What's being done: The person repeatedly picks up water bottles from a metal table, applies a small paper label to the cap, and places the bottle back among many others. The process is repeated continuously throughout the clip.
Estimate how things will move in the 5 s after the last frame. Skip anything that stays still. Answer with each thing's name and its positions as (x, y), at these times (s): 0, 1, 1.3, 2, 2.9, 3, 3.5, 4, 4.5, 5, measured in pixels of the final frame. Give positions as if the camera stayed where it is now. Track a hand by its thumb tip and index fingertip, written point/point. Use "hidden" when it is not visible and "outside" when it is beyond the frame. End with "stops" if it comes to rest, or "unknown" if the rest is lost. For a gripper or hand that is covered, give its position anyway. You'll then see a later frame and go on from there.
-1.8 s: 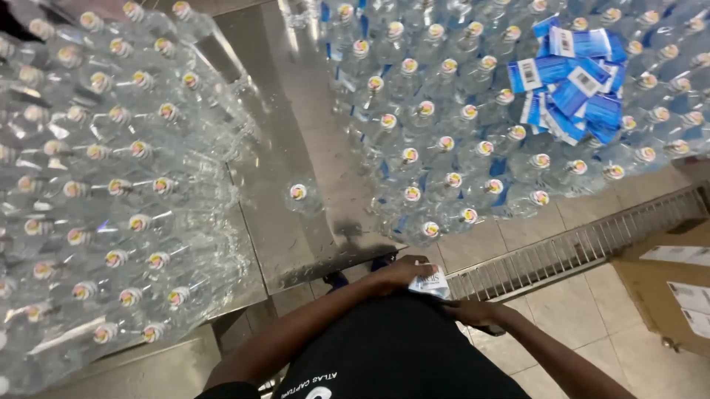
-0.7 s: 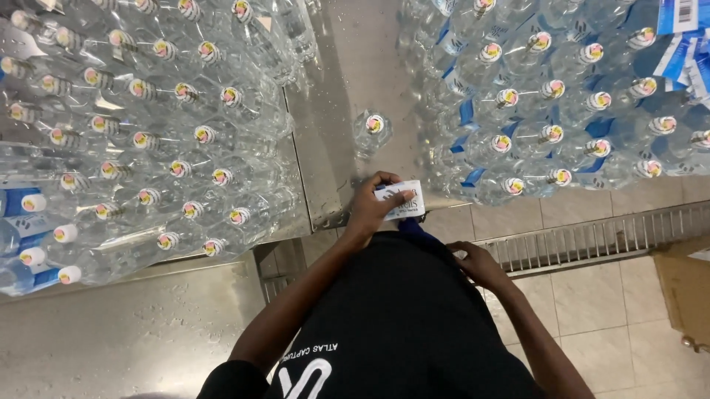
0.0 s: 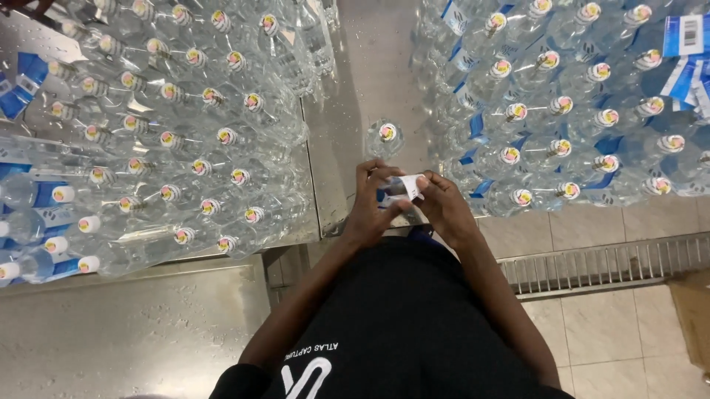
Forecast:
clear water bottle: (384, 140) (384, 140) (385, 141) (384, 144) (384, 140) (384, 128) outside hidden hidden hidden
blue and white label sleeve: (402, 190) (395, 116) (384, 126) (384, 146) (380, 146) (379, 135) outside hidden hidden hidden
blue and white label sleeve: hidden hidden hidden hidden hidden hidden hidden hidden (674, 54) (545, 118)
left hand: (410, 206)/(402, 174) (384, 110)/(387, 108) (371, 132)/(373, 112) (361, 137)/(371, 118) (364, 144)/(367, 141) (368, 129)/(368, 128) (355, 161)/(344, 149) (358, 204)/(348, 198) (436, 167)/(426, 152) (509, 148)/(479, 107)
right hand: (419, 176)/(414, 188) (408, 121)/(410, 110) (403, 136)/(401, 120) (407, 144)/(404, 123) (383, 135)/(387, 116) (384, 121)/(390, 103) outside outside (655, 81)/(658, 37) (598, 101)/(606, 93)

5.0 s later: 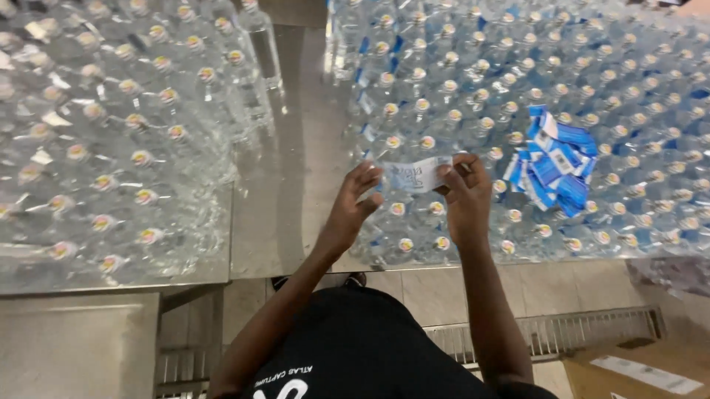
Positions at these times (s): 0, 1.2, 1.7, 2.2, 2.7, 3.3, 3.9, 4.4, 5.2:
clear water bottle: (174, 231) (160, 241) (222, 217) (252, 189) (252, 189) (252, 189) (271, 190) (273, 189) (277, 195)
blue and white label sleeve: (414, 176) (197, 286) (211, 271) (275, 242) (270, 228) (280, 194) (285, 195) (284, 191) (285, 201)
left hand: (383, 194)/(369, 163) (189, 286)/(179, 294) (224, 269)/(212, 257) (277, 241)/(261, 222) (250, 229)/(261, 213) (261, 178)/(265, 175) (274, 181)/(279, 164) (265, 190)/(277, 174) (265, 207)/(269, 197)
right hand: (448, 168)/(454, 165) (170, 260)/(185, 220) (228, 237)/(258, 210) (298, 224)/(295, 246) (285, 226)/(285, 226) (293, 203)/(308, 182) (294, 181)/(298, 168) (303, 195)/(301, 180) (308, 201)/(305, 185)

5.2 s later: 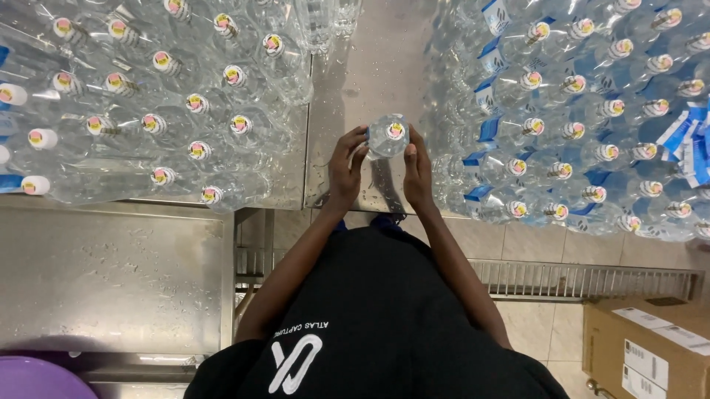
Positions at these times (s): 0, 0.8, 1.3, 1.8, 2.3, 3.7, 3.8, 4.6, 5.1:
clear water bottle: (387, 139) (384, 136) outside hidden hidden hidden hidden hidden hidden
clear water bottle: (232, 194) (232, 194) (232, 194) (232, 194) (232, 194) (232, 194) (232, 194) (240, 197) (347, 176)
blue and white label sleeve: (384, 142) (379, 139) outside hidden hidden hidden hidden hidden hidden
blue and white label sleeve: hidden hidden hidden hidden outside (354, 174) (352, 176) (271, 247) (300, 227)
left hand: (363, 147)/(367, 135) (366, 125)/(368, 126) (345, 140)/(339, 131) (351, 167)/(345, 158) (413, 153)/(407, 135) (353, 133)/(362, 169) (339, 147)/(356, 177) (280, 246)/(270, 245) (316, 230)/(304, 229)
right hand: (412, 145)/(406, 122) (388, 136)/(395, 115) outside outside outside (342, 181)/(356, 184) (351, 153)/(368, 167) (239, 215)/(243, 172) (326, 185)/(359, 156)

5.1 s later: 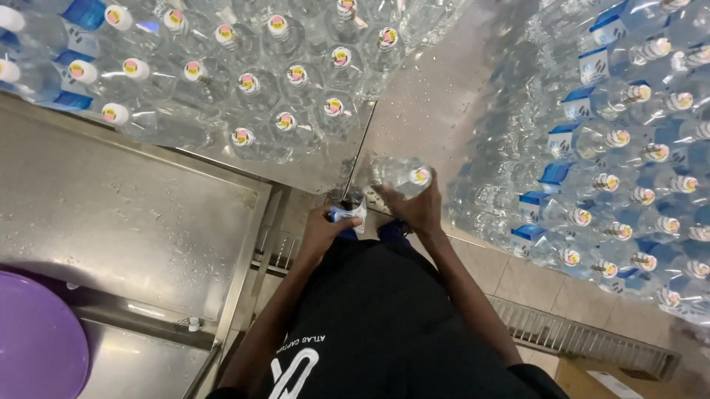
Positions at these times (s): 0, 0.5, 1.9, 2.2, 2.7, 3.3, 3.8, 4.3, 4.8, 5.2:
clear water bottle: (401, 177) (441, 155) (441, 155) (441, 155) (441, 155) (450, 157) (451, 155) (455, 157) (447, 159) (444, 158)
blue and white label sleeve: (348, 215) (419, 200) (449, 195) (465, 172) (457, 155) (459, 154) (464, 145) (466, 154) (453, 159) (449, 159)
left hand: (364, 222)/(350, 218) (431, 204)/(403, 203) (434, 185)/(425, 185) (474, 149)/(470, 144) (457, 133)/(460, 131) (454, 144)/(461, 123) (447, 140)/(456, 124) (450, 151)/(457, 127) (435, 155)/(447, 132) (428, 161)/(434, 141)
right hand: (379, 181)/(417, 161) (458, 194)/(430, 194) (474, 197)/(470, 195) (483, 181)/(485, 176) (469, 173)/(473, 166) (480, 155)/(483, 133) (481, 161)/(483, 139) (493, 167)/(493, 143) (464, 175)/(477, 147) (454, 179)/(477, 147)

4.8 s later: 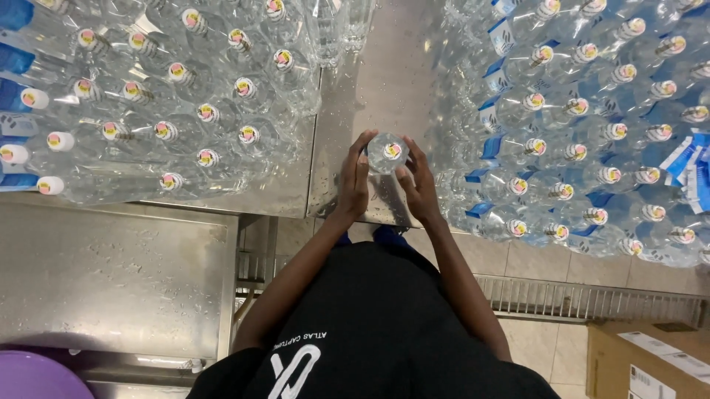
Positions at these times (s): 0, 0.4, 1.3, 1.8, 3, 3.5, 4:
clear water bottle: (385, 156) (383, 156) (380, 158) (377, 151) (378, 130) (385, 119) (398, 143)
blue and white label sleeve: (383, 156) (381, 157) (376, 160) (373, 152) (377, 125) (383, 116) (396, 146)
left hand: (361, 157)/(370, 132) (358, 164)/(361, 143) (361, 165)/(362, 158) (359, 145)/(362, 142) (370, 129)/(370, 124) (386, 115)/(366, 114) (394, 156)/(386, 122)
right hand: (397, 170)/(406, 139) (391, 176)/(408, 140) (383, 162)/(385, 139) (382, 146)/(386, 127) (370, 158)/(387, 116) (368, 152)/(397, 129) (391, 169)/(413, 147)

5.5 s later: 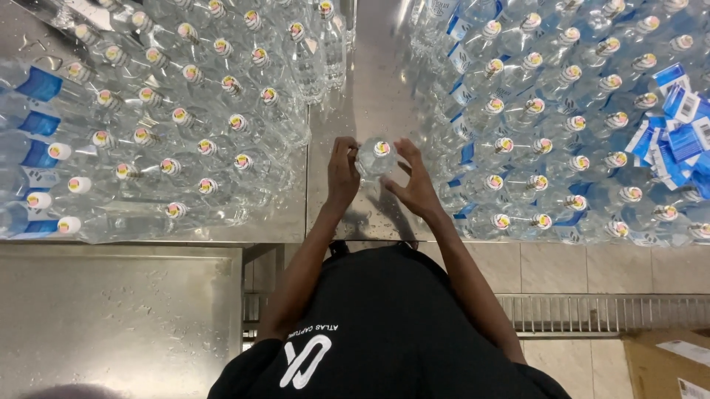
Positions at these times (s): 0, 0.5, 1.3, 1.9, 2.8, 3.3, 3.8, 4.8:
clear water bottle: (375, 160) (376, 160) (374, 158) (376, 158) (376, 158) (377, 157) (377, 156) (438, 23)
blue and white label sleeve: (373, 162) (374, 163) (372, 161) (373, 161) (374, 162) (375, 161) (375, 159) (429, 35)
right hand: (381, 179)/(403, 140) (359, 179)/(380, 149) (361, 181)/(385, 147) (371, 179)/(388, 145) (363, 176)/(393, 144) (364, 176)/(390, 148) (361, 178)/(396, 140) (451, 21)/outside

